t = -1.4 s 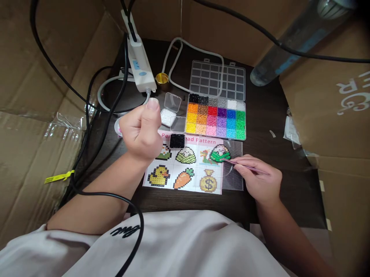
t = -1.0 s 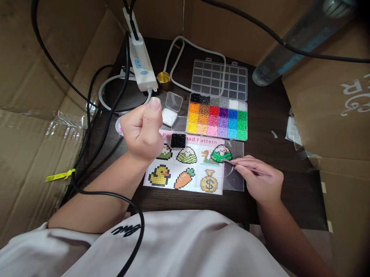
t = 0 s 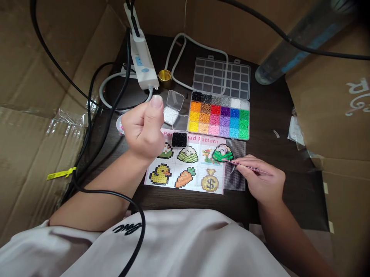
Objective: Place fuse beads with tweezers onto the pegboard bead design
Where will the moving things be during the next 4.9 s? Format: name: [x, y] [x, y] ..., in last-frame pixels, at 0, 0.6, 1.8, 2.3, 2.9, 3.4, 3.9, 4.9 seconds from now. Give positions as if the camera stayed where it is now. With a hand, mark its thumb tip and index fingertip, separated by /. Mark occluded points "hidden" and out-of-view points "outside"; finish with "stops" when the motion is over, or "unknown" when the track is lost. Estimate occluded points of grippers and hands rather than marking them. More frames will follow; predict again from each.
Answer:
pink tweezers: [250, 167] [250, 167] [250, 167] [250, 167] [289, 160] [308, 164] [307, 165] [306, 162]
right hand: [237, 165]/[236, 165] [237, 166]/[236, 165] [237, 165]/[236, 165] [238, 165]/[237, 165] [298, 160]/[292, 160] [309, 167]/[308, 160] [305, 170]/[309, 162] [303, 169]/[308, 159]

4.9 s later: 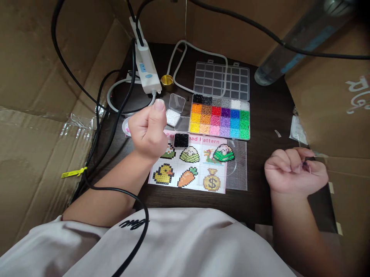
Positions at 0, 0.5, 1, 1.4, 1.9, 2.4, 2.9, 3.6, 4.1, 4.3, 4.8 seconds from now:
pink tweezers: [308, 160] [292, 151] [292, 127] [259, 128] [237, 130] [228, 132] [228, 133] [225, 133] [223, 133] [225, 133] [263, 158]
right hand: [304, 167]/[309, 157] [297, 152]/[296, 150] [286, 123]/[283, 117] [250, 126]/[248, 121] [227, 128]/[220, 128] [221, 131]/[215, 132] [218, 131]/[212, 131] [216, 132]/[211, 132] [216, 132]/[210, 132] [219, 131]/[214, 131] [250, 155]/[248, 151]

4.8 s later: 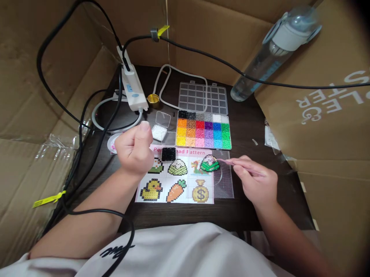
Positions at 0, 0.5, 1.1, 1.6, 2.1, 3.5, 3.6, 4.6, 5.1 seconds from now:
pink tweezers: [243, 168] [237, 175] [233, 175] [233, 175] [234, 176] [246, 165] [252, 164] [229, 145] [209, 145]
right hand: [233, 165]/[229, 162] [228, 173]/[223, 171] [225, 174]/[220, 172] [225, 173]/[219, 172] [225, 173]/[220, 173] [254, 163]/[250, 163] [258, 161]/[254, 162] [217, 142]/[213, 140] [200, 144]/[196, 144]

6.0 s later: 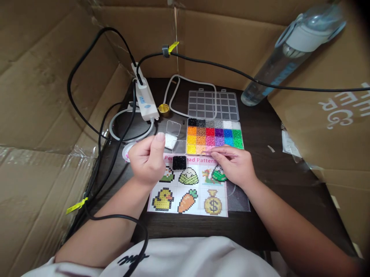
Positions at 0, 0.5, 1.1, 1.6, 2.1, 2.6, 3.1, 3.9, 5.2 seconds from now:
pink tweezers: [221, 155] [225, 153] [226, 152] [224, 152] [222, 153] [241, 158] [261, 184] [255, 189] [255, 189]
left hand: [161, 136]/[154, 159] [162, 135]/[155, 158] [163, 136]/[157, 158] [163, 136]/[156, 159] [164, 136]/[157, 159] [163, 137]/[156, 158] [165, 136]/[159, 158] stops
right hand: [212, 152]/[209, 153] [216, 152]/[213, 151] [217, 149]/[214, 150] [217, 150]/[214, 149] [215, 151]/[211, 150] [230, 156]/[225, 154] [251, 181]/[248, 177] [244, 185]/[241, 180] [244, 185]/[242, 180]

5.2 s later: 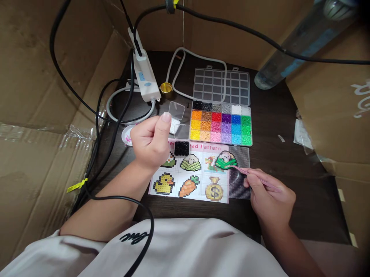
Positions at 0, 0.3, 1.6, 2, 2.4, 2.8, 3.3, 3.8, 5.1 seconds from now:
pink tweezers: [258, 178] [258, 178] [252, 180] [251, 180] [251, 180] [253, 180] [251, 180] [285, 179] [223, 141]
right hand: [247, 173]/[245, 168] [247, 173]/[244, 169] [249, 173]/[241, 169] [246, 174]/[240, 168] [246, 175]/[240, 169] [247, 175]/[242, 169] [246, 174]/[241, 169] [278, 168]/[274, 161] [213, 138]/[211, 138]

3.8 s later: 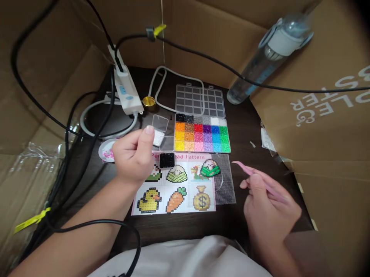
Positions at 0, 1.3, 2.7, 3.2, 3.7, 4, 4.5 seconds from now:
pink tweezers: [260, 181] [206, 152] stops
right hand: [253, 172]/[250, 166] [198, 149]/[195, 149] stops

